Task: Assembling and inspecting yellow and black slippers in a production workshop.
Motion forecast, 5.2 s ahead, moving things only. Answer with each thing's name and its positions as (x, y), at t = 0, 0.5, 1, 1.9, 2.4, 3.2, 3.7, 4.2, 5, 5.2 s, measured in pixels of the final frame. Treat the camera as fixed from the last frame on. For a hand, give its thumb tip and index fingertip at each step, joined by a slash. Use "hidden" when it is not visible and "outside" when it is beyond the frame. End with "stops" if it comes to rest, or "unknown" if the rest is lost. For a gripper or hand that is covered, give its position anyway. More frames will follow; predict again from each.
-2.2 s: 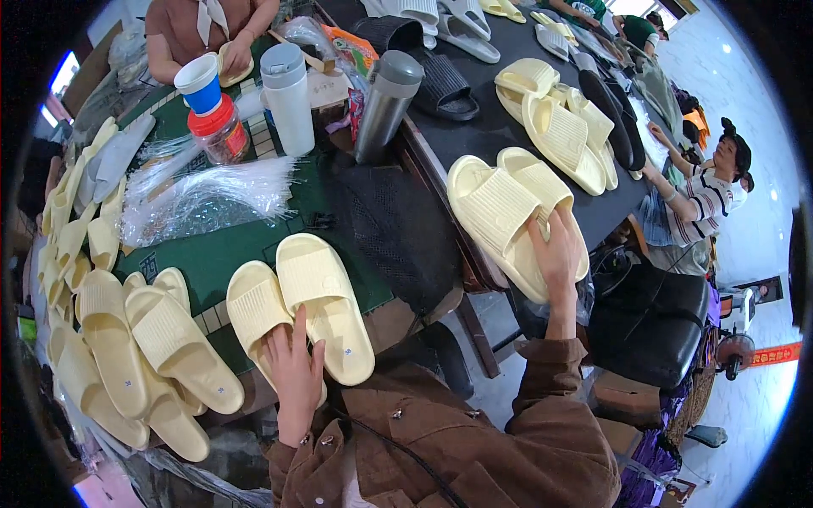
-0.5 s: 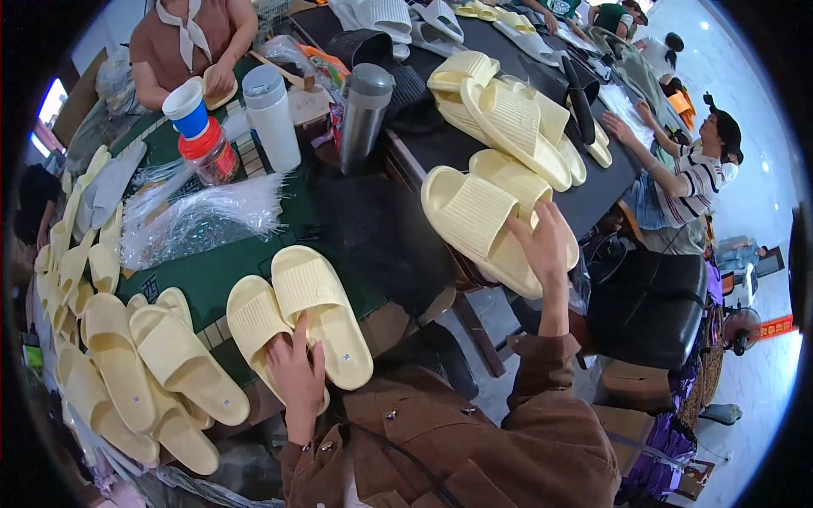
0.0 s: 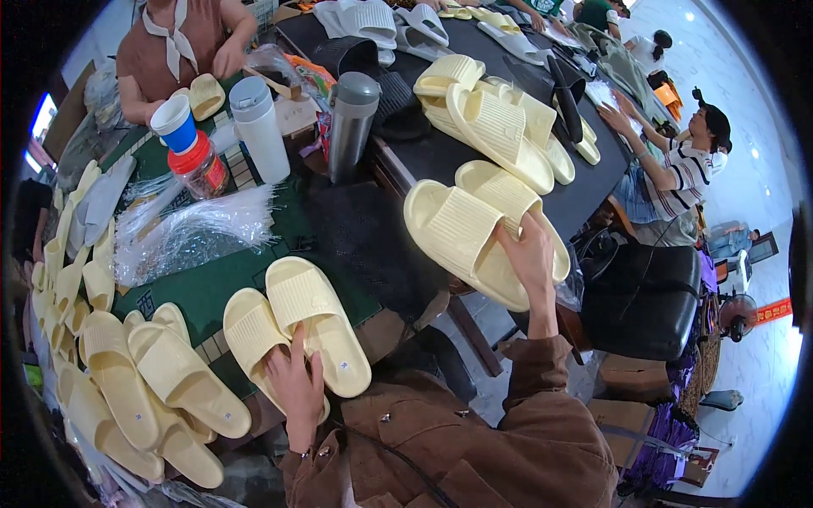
yellow slipper: (465, 241) (473, 225) (481, 176) (456, 186) stops
yellow slipper: (512, 210) (529, 196) (535, 149) (534, 167) stops
yellow slipper: (259, 345) (259, 345) (259, 345) (259, 345) (265, 346) (271, 348) (274, 360) stops
left hand: (315, 355)/(297, 327) (313, 356)/(297, 325) (315, 358)/(298, 329) (316, 357)/(296, 331) (329, 361)/(300, 331) (323, 372)/(304, 348) (309, 349)/(266, 307) (311, 345)/(277, 306) (311, 342)/(285, 299) (310, 346)/(285, 301)
right hand: (499, 226)/(511, 219) (514, 221)/(523, 210) (522, 176)/(535, 166) (346, 303)/(321, 293) (319, 441)/(286, 449) (337, 317)/(313, 283) (330, 322)/(305, 287) (330, 323)/(297, 296) (334, 326)/(305, 298) (337, 329)/(309, 304)

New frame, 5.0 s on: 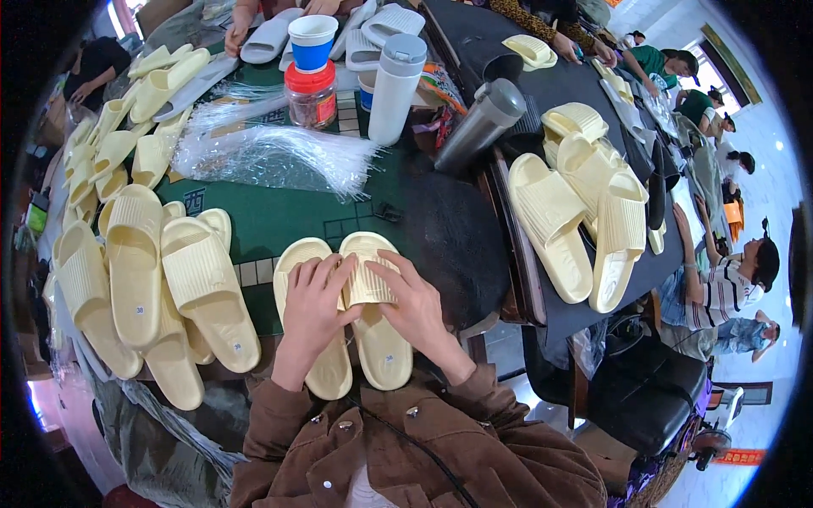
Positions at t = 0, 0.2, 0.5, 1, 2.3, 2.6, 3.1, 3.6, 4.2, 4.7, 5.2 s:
yellow slipper: (313, 315) (310, 315) (314, 315) (313, 319) (307, 292) (305, 291) (303, 290) (307, 284) (297, 282) (276, 272) (277, 276)
yellow slipper: (376, 309) (374, 309) (376, 309) (377, 309) (372, 296) (374, 295) (374, 296) (383, 295) (372, 297) (346, 291) (346, 294)
clear plastic tie: hidden hidden hidden hidden hidden hidden hidden (376, 419) (368, 419) (392, 420) (627, 395)
left hand: (354, 310)/(351, 259) (353, 313)/(351, 261) (355, 306)/(349, 259) (354, 305)/(353, 257) (349, 333)/(342, 305) (346, 330)/(338, 297) (341, 326)/(337, 284) (360, 333)/(337, 283) (349, 327)/(341, 287) (327, 306)/(314, 268) (334, 303)/(319, 266)
right hand: (384, 304)/(371, 266) (387, 307)/(374, 273) (388, 300)/(375, 272) (393, 318)/(382, 305) (362, 317)/(354, 295) (362, 314)/(352, 289) (382, 315)/(367, 303) (361, 390)/(334, 387) (359, 395)/(331, 391) (382, 381)/(355, 380) (611, 372)/(624, 343)

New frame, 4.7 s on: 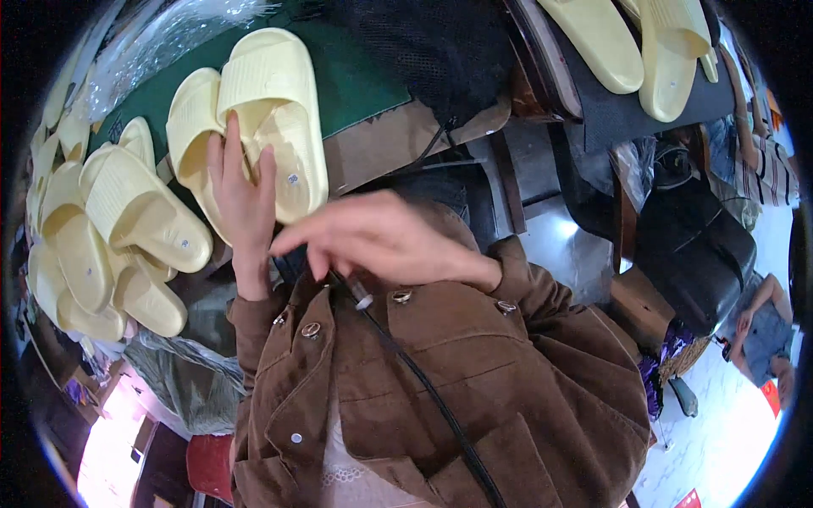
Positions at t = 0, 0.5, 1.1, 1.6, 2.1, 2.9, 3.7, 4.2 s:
yellow slipper: (198, 142) (201, 145) (204, 144) (212, 142) (219, 145) (232, 153) (225, 158) (209, 159)
yellow slipper: (274, 122) (275, 126) (273, 129) (272, 123) (272, 121) (283, 123) (270, 138) (227, 144)
clear plastic tie: (352, 287) (723, 276) (705, 314) (522, 97) (365, 53) hidden hidden (241, 182)
left hand: (268, 150)/(236, 114) (276, 143)/(239, 109) (275, 143)/(239, 109) (281, 148)/(245, 115) (286, 153)/(251, 117) (307, 162)/(265, 125) (296, 170)/(264, 135) (238, 193)/(221, 172)
right hand: (327, 230)/(286, 240) (702, 221)/(723, 174) (685, 263)/(701, 205) (456, 95)/(406, 79) (346, 122)/(331, 97) (349, 116)/(325, 69) (240, 61)/(225, 58) (246, 177)/(207, 132)

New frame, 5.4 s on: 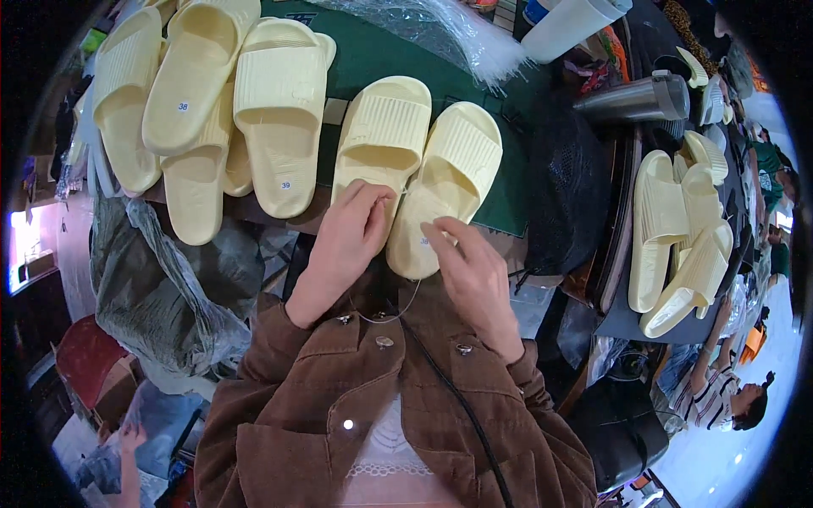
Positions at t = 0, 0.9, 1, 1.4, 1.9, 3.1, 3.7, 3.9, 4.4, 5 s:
clear plastic tie: (404, 305) hidden hidden hidden hidden hidden hidden hidden hidden (434, 98)
left hand: (384, 205)/(388, 192) (434, 232)/(387, 147) (432, 227)/(390, 146) (427, 205)/(403, 147) (424, 232)/(407, 152) (426, 176)/(411, 165) (429, 170)/(410, 132) (432, 166)/(412, 123) (435, 170)/(415, 151) (428, 175)/(412, 141)
right hand: (443, 259)/(428, 230) (418, 186)/(429, 161) (415, 187)/(430, 159) (404, 204)/(437, 154) (406, 212)/(436, 152) (403, 214)/(429, 162) (456, 212)/(459, 175) (493, 121)/(486, 106) (456, 106)/(457, 100) (441, 89)/(439, 84)

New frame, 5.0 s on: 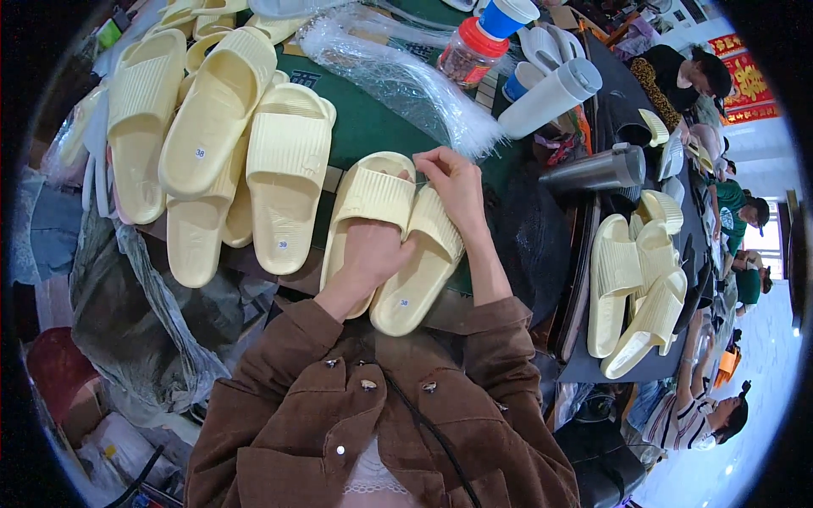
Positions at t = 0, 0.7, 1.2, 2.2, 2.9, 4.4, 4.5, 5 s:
clear plastic tie: (417, 171) (427, 166) (431, 162) (416, 159) (421, 162) (418, 170) stops
left hand: (406, 242)/(392, 209) (398, 256)/(394, 236) (426, 168)/(425, 161) (412, 162)/(410, 161) (417, 170)/(417, 166) (414, 169)/(412, 169) stops
right hand: (423, 163)/(422, 159) (447, 157)/(449, 152) (438, 160)/(439, 156) (425, 166)/(423, 157) (430, 170)/(424, 152) (581, 145)/(617, 163) (580, 145)/(615, 161) (586, 149)/(626, 169)

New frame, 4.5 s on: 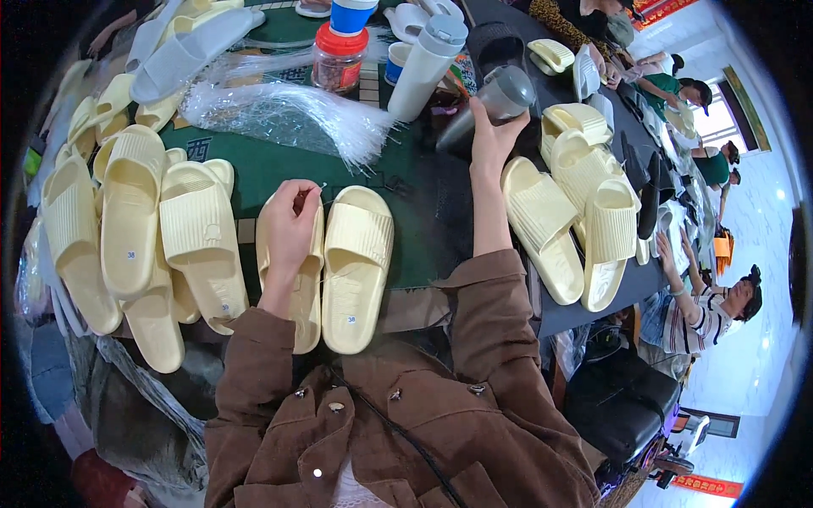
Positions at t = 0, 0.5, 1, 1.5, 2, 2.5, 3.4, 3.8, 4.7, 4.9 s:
pair of black slippers: (498, 50) (498, 50) (498, 50) (498, 50) (498, 50) (486, 46) (606, 28) (527, 106) (375, 216) (373, 217)
left hand: (316, 191)/(315, 191) (315, 189)/(314, 189) (312, 189)/(313, 189) (313, 191)/(312, 191) (311, 190)/(310, 189) (309, 194)/(308, 194) (319, 189)/(318, 187) (286, 176)/(287, 171) (472, 382)/(489, 383) (481, 391)/(495, 387)
right hand: (474, 99)/(520, 100) (483, 101)/(535, 104) (520, 128)/(565, 119) (560, 154)/(573, 125) (584, 149)/(596, 132) (531, 113)/(528, 75) (629, 87)/(633, 63) (588, 221)/(593, 168) (412, 283)/(437, 215) (460, 312)/(485, 229)

